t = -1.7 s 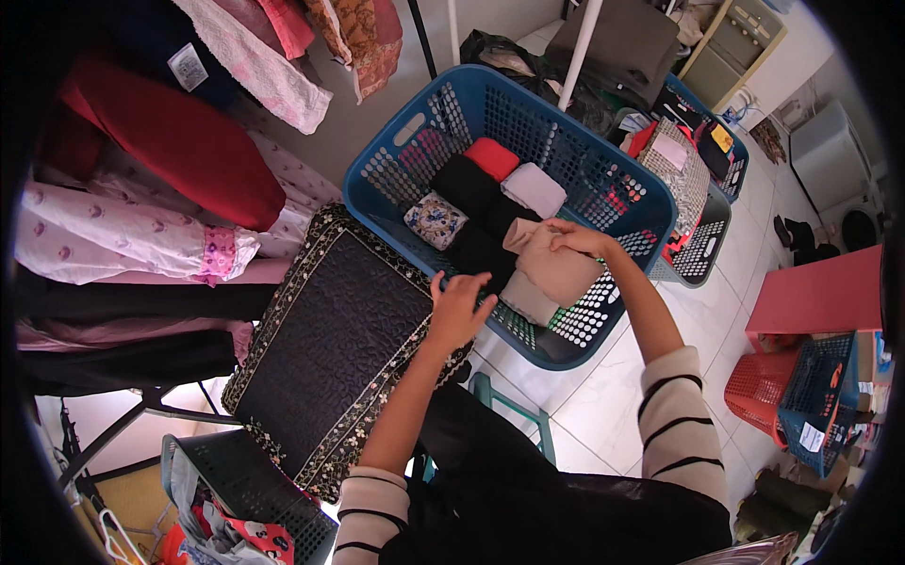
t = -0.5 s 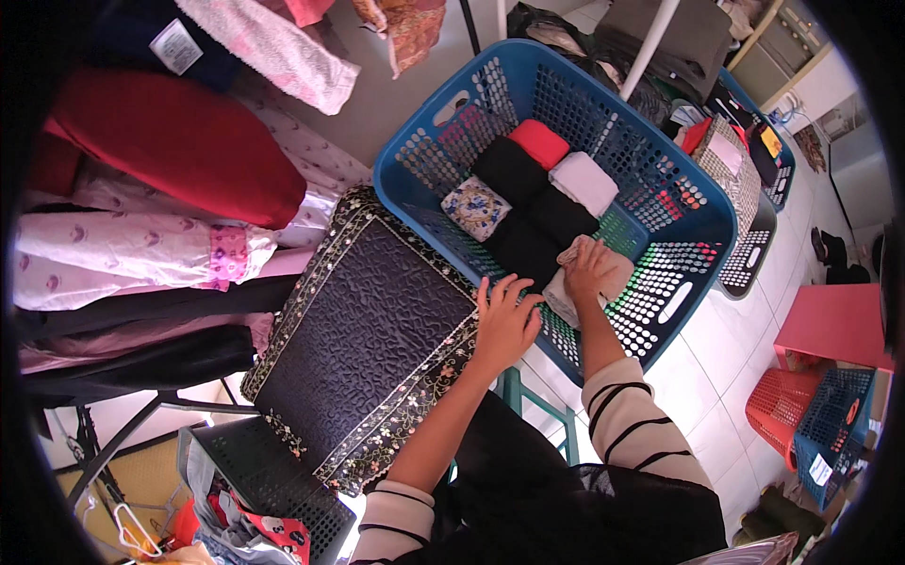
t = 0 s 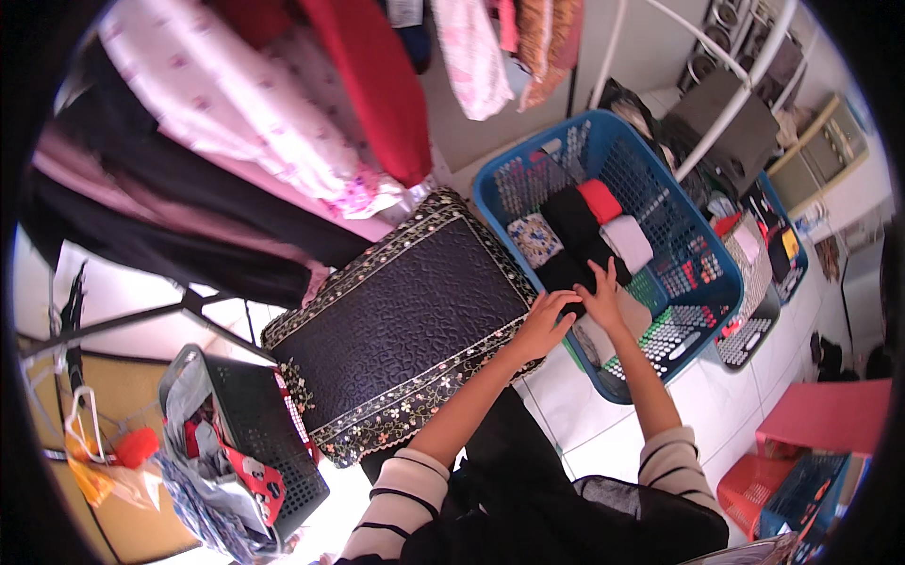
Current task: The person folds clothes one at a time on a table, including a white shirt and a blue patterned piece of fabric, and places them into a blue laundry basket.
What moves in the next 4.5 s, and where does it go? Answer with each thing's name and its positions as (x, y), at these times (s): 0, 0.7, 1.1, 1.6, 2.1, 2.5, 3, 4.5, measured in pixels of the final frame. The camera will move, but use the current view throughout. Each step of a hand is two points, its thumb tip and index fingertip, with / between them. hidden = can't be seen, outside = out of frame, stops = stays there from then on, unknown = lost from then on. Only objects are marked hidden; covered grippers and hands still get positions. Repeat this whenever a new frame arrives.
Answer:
blue and white patterned shirt: (212, 520) (212, 520) (212, 520) (199, 509) (205, 489) (229, 487) (287, 420) (377, 368)
left hand: (572, 318)/(579, 301) (387, 416)/(355, 397) (310, 473)/(282, 458) (199, 500)/(191, 502) (191, 497)/(197, 495) (188, 430)/(175, 413) (177, 279)/(171, 256) (301, 379)/(286, 372)
right hand: (577, 288)/(592, 259) (437, 369)/(421, 334) (332, 409)/(310, 392) (271, 488)/(259, 477) (213, 409)/(201, 421) (223, 382)/(211, 385) (384, 364)/(380, 315) (381, 347)/(373, 321)

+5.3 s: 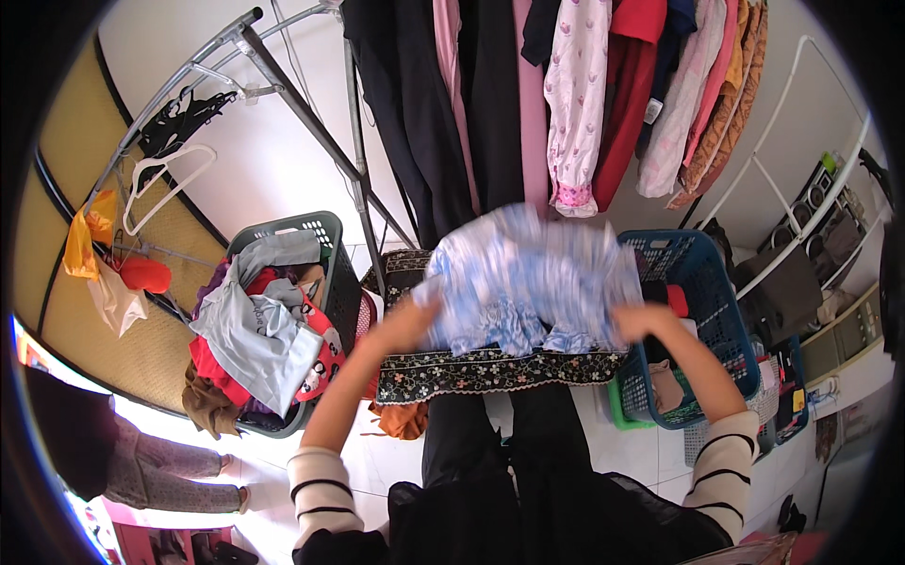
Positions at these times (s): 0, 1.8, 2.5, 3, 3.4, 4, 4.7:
blue and white patterned shirt: (523, 280) (468, 304) (478, 298) (494, 246) (506, 328) (506, 334) (503, 346)
left hand: (432, 314)/(431, 309) (374, 305)/(407, 291) (376, 272)/(391, 267) (365, 301)/(376, 289) (423, 412)/(421, 405) (410, 428)/(403, 438) (448, 256)/(439, 248)
right hand: (622, 336)/(619, 322) (520, 307)/(493, 306) (595, 252)/(596, 244) (632, 230)/(633, 218) (614, 346)/(614, 341) (607, 366)/(630, 349) (533, 262)/(535, 256)

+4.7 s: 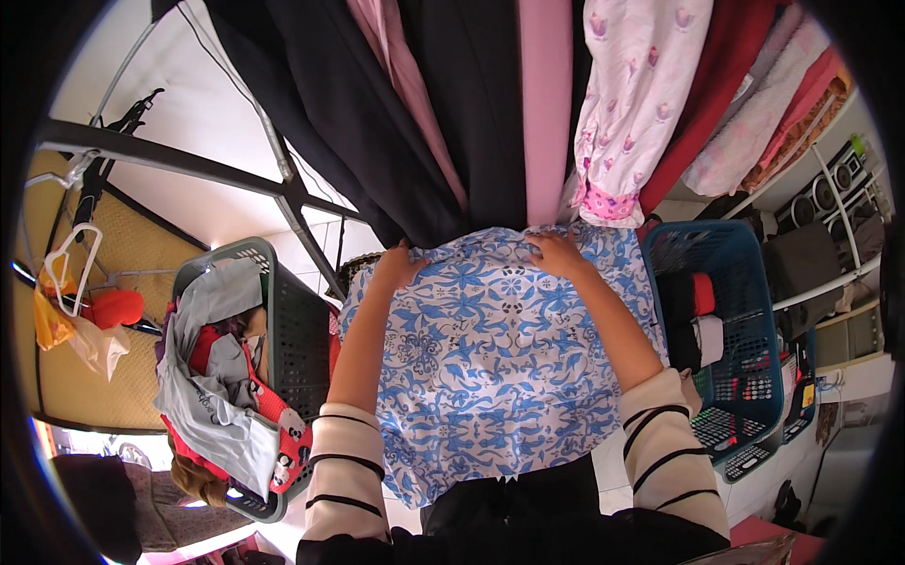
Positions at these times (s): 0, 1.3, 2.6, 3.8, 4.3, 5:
blue and white patterned shirt: (498, 353) (495, 323) (481, 317) stops
left hand: (418, 259)/(406, 246) (408, 338)/(392, 309) (415, 447)/(413, 445) (361, 346)/(344, 334) (364, 328)/(348, 309) (430, 340)/(410, 316)
right hand: (531, 256)/(533, 246) (587, 323)/(601, 294) (543, 419)/(545, 404) (589, 323)/(603, 292) (556, 334)/(568, 305) (561, 322)/(579, 295)

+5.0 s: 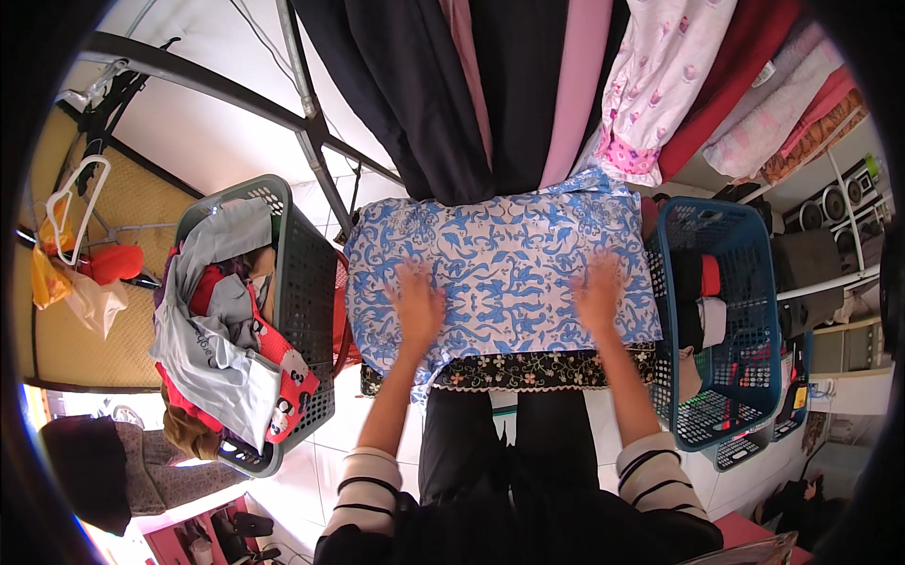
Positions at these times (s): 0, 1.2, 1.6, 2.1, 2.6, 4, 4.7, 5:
blue and white patterned shirt: (498, 275) (489, 297) (490, 283) (497, 279) (493, 262) (499, 259) (491, 253) (500, 257)
left hand: (439, 291)/(421, 265) (404, 389)/(396, 380) (390, 405)/(351, 377) (324, 358)/(328, 340) (304, 224)/(306, 212) (366, 307)/(351, 293) (347, 287)/(339, 289) (385, 323)/(382, 313)
right hand: (572, 282)/(591, 257) (440, 401)/(423, 377) (410, 352)/(403, 343) (550, 347)/(553, 320) (620, 293)/(625, 288) (640, 290)/(643, 269) (643, 266)/(649, 257) (614, 303)/(612, 290)

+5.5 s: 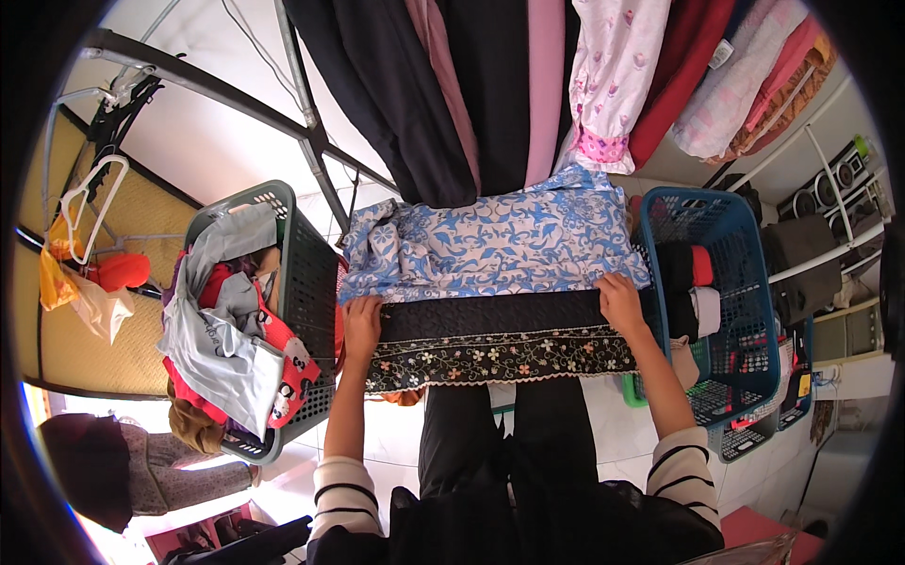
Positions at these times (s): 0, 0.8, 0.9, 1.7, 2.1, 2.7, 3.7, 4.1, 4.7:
left hand: (378, 307)/(378, 302) (404, 283)/(396, 260) (401, 277)/(398, 258) (464, 320)/(452, 285) (375, 326)/(382, 300) (352, 296)/(355, 284) (391, 325)/(388, 302) (414, 321)/(397, 296) (410, 321)/(384, 298)
right hand: (604, 293)/(598, 287) (565, 284)/(563, 273) (562, 282)/(561, 274) (560, 312)/(567, 279) (613, 296)/(613, 267) (624, 265)/(623, 256) (600, 307)/(606, 279) (561, 301)/(570, 274) (402, 240)/(407, 248)

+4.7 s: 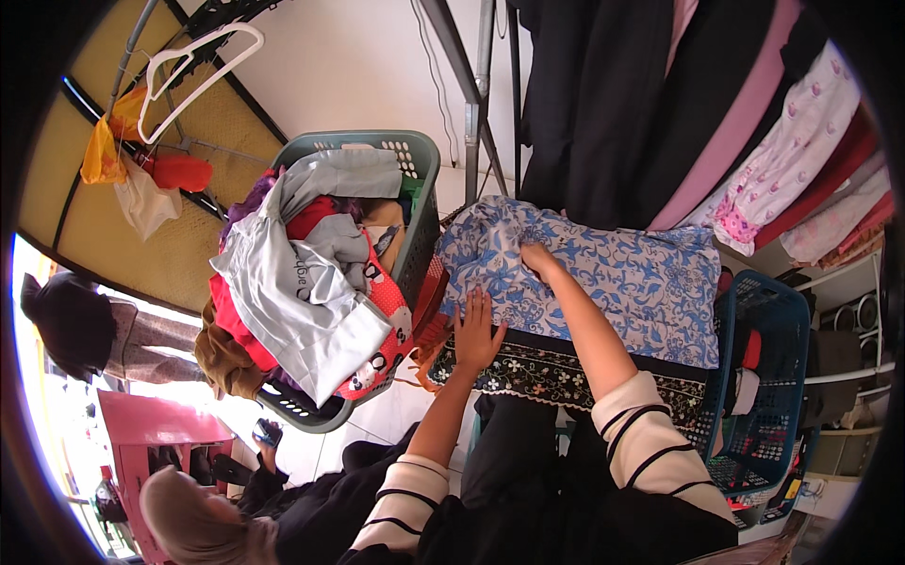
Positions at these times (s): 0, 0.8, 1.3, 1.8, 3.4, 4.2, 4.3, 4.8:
blue and white patterned shirt: (580, 280) (597, 278) (593, 286) stops
left hand: (503, 322)/(484, 292) (495, 323)/(479, 293) (486, 323)/(468, 307) (463, 306)/(467, 287) (435, 291)/(439, 283) (427, 296)/(430, 290) (430, 297)/(433, 291) (463, 299)/(455, 289)
right hand: (515, 240)/(514, 250) (649, 222)/(630, 207) (718, 336)/(709, 323) (661, 335)/(658, 310) (674, 322)/(683, 328) (672, 324)/(687, 320) (673, 329)/(689, 322) (608, 267)/(608, 256)

